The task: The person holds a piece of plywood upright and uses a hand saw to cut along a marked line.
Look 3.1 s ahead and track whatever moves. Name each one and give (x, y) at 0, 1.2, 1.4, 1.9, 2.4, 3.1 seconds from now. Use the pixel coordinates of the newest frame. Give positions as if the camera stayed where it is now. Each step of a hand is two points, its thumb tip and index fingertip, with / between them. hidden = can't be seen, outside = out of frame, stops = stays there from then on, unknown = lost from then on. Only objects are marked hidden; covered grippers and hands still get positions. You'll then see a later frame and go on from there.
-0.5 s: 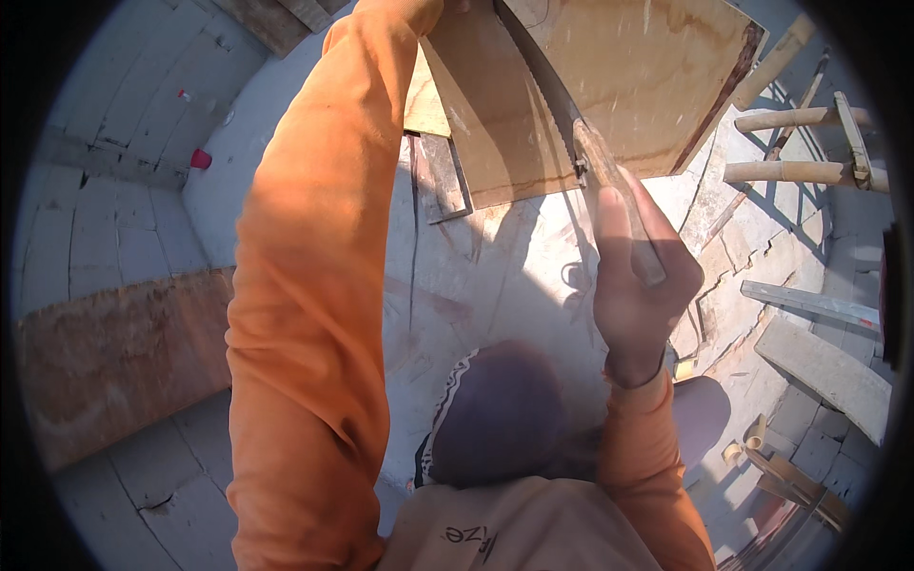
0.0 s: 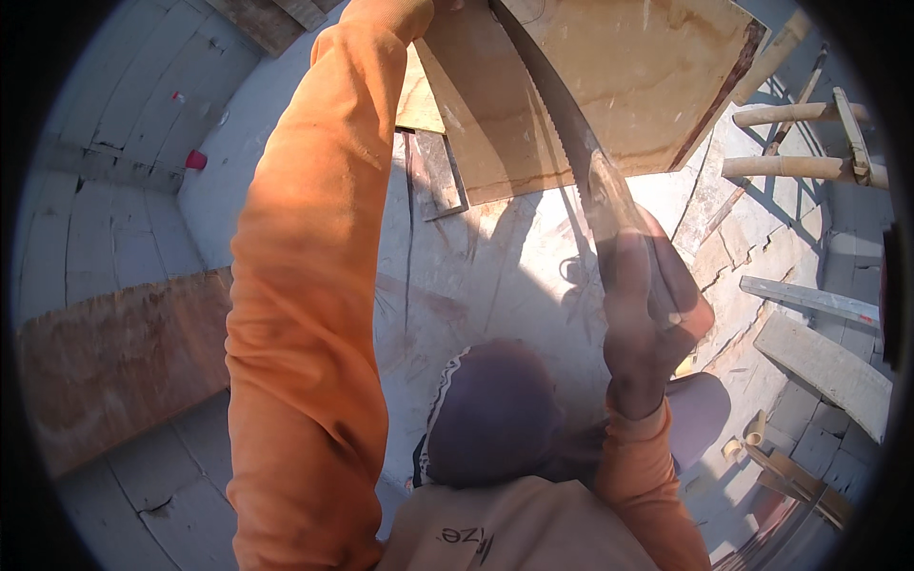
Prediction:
hand saw with wooden handle: (588, 154) (589, 176) (571, 112) (583, 151) (583, 146) (608, 180)
right hand: (622, 235)/(630, 214) (624, 245)/(629, 216) (613, 192)/(615, 168) (619, 232)/(635, 202) (623, 231)/(630, 201) (650, 268)/(661, 233)

